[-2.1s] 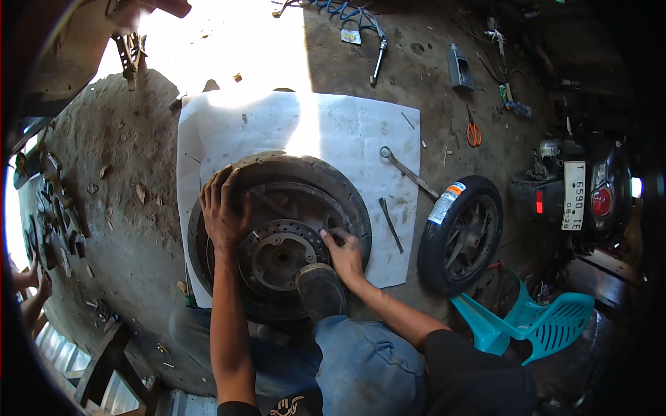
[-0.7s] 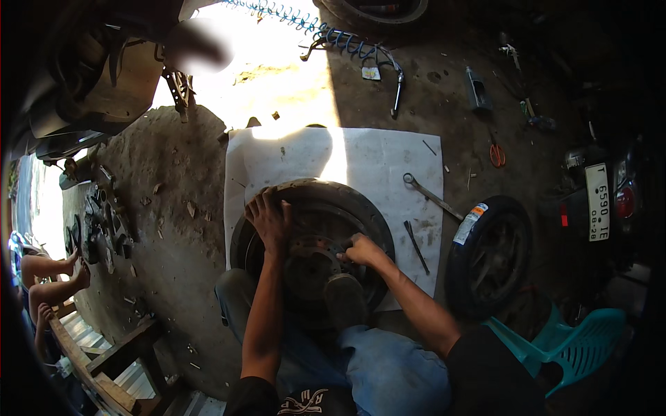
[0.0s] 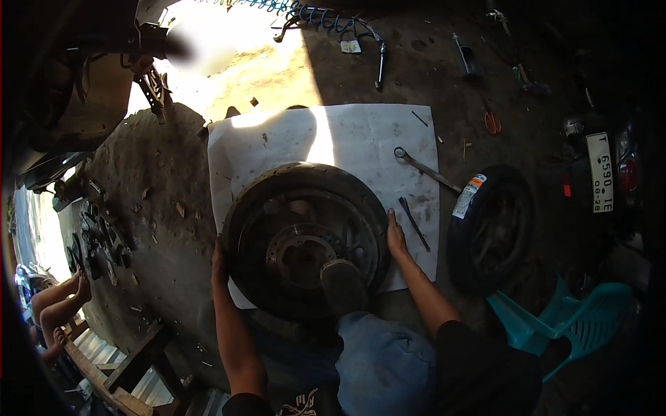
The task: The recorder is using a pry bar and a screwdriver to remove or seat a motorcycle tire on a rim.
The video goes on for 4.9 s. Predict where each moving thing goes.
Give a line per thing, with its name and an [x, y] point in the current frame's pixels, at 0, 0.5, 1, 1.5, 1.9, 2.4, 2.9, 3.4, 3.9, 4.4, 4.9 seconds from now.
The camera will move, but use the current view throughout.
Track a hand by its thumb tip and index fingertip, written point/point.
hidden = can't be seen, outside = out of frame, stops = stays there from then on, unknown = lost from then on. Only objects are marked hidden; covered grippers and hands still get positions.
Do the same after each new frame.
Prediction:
black-handled tire pry bar: [414, 224] [414, 224] [414, 224] [414, 224] [414, 224] [414, 224] [414, 224] [414, 224] [415, 222] [416, 220] [377, 184]
small plastic piece with printed label: [351, 47] [351, 47] [351, 47] [351, 47] [352, 49] [355, 77] [332, 187] [324, 185] [322, 191] stops
left hand: [216, 237]/[223, 237] [217, 240]/[225, 237] [221, 241]/[233, 241] [257, 199]/[240, 197] stops
right hand: [391, 210]/[388, 222] [389, 206]/[383, 204] [396, 212]/[390, 217] [376, 97]/[380, 86] [365, 53]/[353, 40] [360, 76]/[365, 74] [349, 190]/[348, 178] [346, 190]/[339, 182] [373, 191]/[378, 182] [421, 239]/[424, 234] [392, 188]/[391, 185]

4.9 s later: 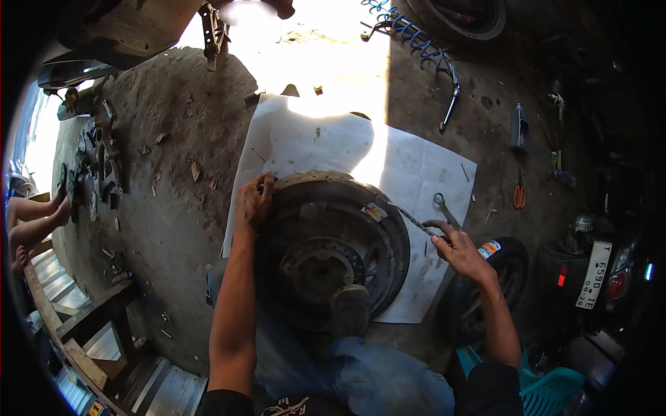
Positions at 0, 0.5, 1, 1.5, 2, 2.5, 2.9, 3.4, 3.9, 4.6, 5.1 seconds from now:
black-handled tire pry bar: [421, 227] [402, 199] [398, 197] [397, 198] [393, 225] [375, 237] [365, 241] [365, 242] [370, 246] [372, 255] [425, 278]
left hand: [271, 174]/[266, 177] [269, 175]/[264, 179] [273, 177]/[267, 179] [274, 175]/[268, 177] [275, 178]/[269, 178] [278, 179]/[271, 179] [276, 179]/[270, 178] [292, 159]/[291, 168] [363, 175]/[352, 182] [374, 175]/[358, 174] [375, 174]/[361, 173]
right hand: [435, 237]/[431, 231] [414, 194]/[410, 199] [405, 191]/[404, 197] [398, 196]/[399, 201] [383, 219]/[392, 223] [368, 235]/[371, 243] [360, 245]/[364, 250] [360, 247]/[365, 245] [364, 247]/[367, 245] [368, 251]/[372, 252] [415, 291]/[415, 294]

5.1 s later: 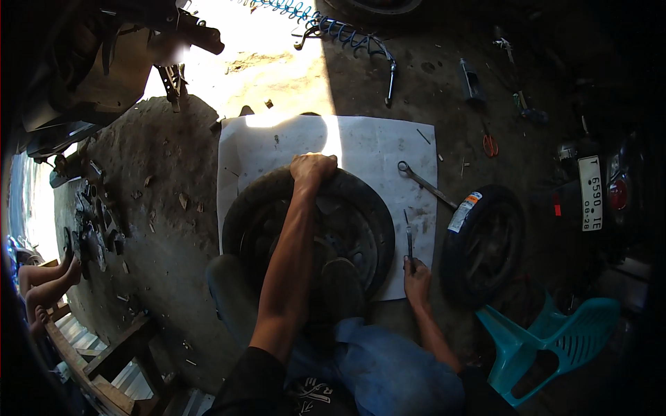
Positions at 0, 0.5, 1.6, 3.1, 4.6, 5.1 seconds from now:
black-handled tire pry bar: [410, 243] [404, 241] [404, 241] [404, 241] [409, 234] [398, 212]
small plastic piece with printed label: hidden hidden [337, 205] [371, 214] [359, 215] [359, 215]
right hand: [405, 259]/[408, 263] [335, 199]/[327, 201] [326, 197]/[316, 196] [380, 215]/[377, 215] [416, 237]/[414, 235] [403, 209]/[401, 212]

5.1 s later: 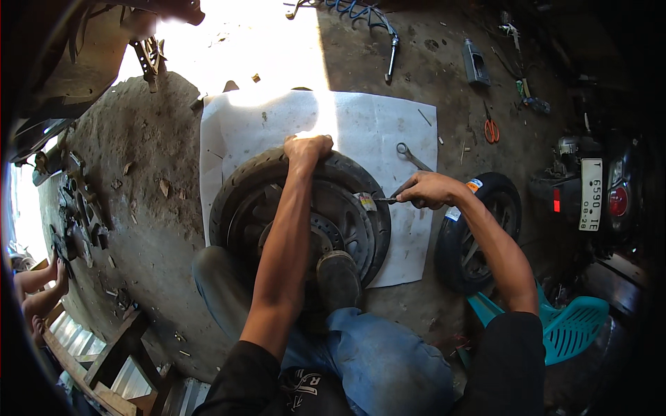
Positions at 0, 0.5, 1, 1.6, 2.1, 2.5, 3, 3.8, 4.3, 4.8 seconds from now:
black-handled tire pry bar: [398, 200] [387, 209] [372, 230] [353, 228] [363, 229] [359, 231] [407, 253] [399, 241] stops
small plastic piece with printed label: [365, 202] [365, 202] [365, 202] [365, 202] [365, 202] [365, 202] hidden hidden [409, 259] [391, 258]
left hand: [325, 140]/[318, 146] [326, 137]/[326, 133] [326, 143]/[325, 136] [330, 137]/[319, 144] [334, 142]/[321, 149] [369, 159]/[356, 160] [373, 164]/[360, 167] [371, 166]/[358, 170] [371, 166]/[362, 170] [330, 208]/[322, 196]
right hand: [403, 198]/[400, 200] [391, 208]/[392, 218] [367, 216]/[370, 225] [345, 226]/[356, 222] [355, 234]/[362, 229] [354, 235]/[359, 229] [406, 251]/[406, 252] [346, 233]/[340, 226] [401, 257]/[406, 251] [389, 257]/[385, 251]

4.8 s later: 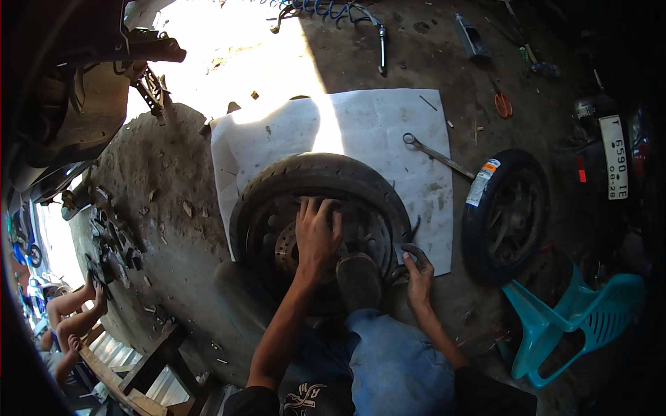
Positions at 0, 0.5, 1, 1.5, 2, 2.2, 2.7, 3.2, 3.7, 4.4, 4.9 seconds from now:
black-handled tire pry bar: [413, 236] [413, 236] [413, 236] [413, 236] [424, 241] [429, 254] [431, 262] [425, 257] [417, 250] [383, 270] [372, 262]
small plastic piece with printed label: [406, 253] [395, 248] [396, 249] [395, 247] [395, 247] [395, 247] [395, 247] [395, 247] [395, 246] [384, 246] [385, 232]
thin metal tire lever: hidden hidden [298, 218] [382, 145] [356, 117] stops
left hand: [337, 210]/[329, 198] [305, 194]/[288, 195] [290, 216]/[279, 230] [383, 145]/[372, 131] [388, 238]/[374, 225] [403, 257]/[372, 229] [405, 262]/[373, 234] [403, 259]/[373, 234] [402, 261]/[376, 234] [379, 258]/[376, 235] [375, 235]/[375, 231]
right hand: [407, 252]/[404, 246] [402, 252]/[400, 257] [397, 255]/[403, 250] [413, 257]/[417, 258] [417, 256]/[421, 252] [430, 274]/[431, 270] [437, 279]/[438, 276] [422, 263]/[420, 264] [415, 252]/[415, 259] [381, 262]/[379, 262] [368, 251]/[365, 249]

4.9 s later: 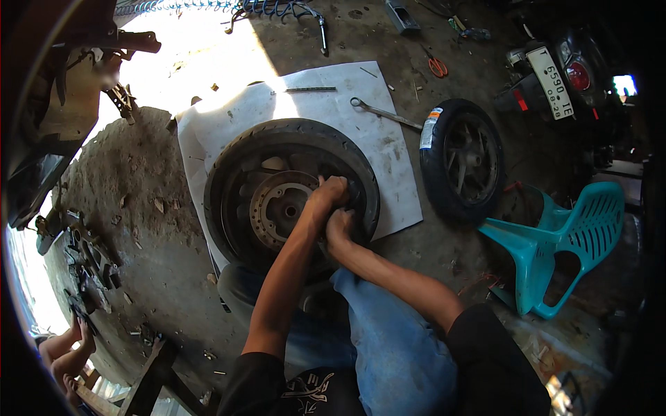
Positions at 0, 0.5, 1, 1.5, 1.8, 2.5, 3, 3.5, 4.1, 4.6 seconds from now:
black-handled tire pry bar: [344, 211] [368, 214] [386, 196] [382, 184] [382, 183] [383, 185] [382, 183] hidden hidden [395, 224]
small plastic piece with printed label: [351, 192] [353, 183] [346, 184] [341, 178] [341, 175] [347, 192] [356, 223] [270, 206] [258, 229] [352, 209]
left hand: [343, 196]/[341, 194] [348, 187]/[342, 171] [349, 186]/[342, 176] [346, 184]/[334, 172] [346, 185]/[336, 172] [345, 203]/[333, 191] [358, 221]/[350, 217] [260, 202]/[248, 200] [254, 220]/[241, 220] [357, 217]/[343, 198]
right hand: [339, 210]/[335, 211] [369, 223]/[376, 222] [378, 212]/[387, 209] [364, 197]/[380, 183] [367, 197]/[378, 183] [369, 198]/[380, 181] [373, 197]/[380, 185] [375, 193]/[370, 183] [361, 148]/[358, 147] [402, 233]/[397, 221]

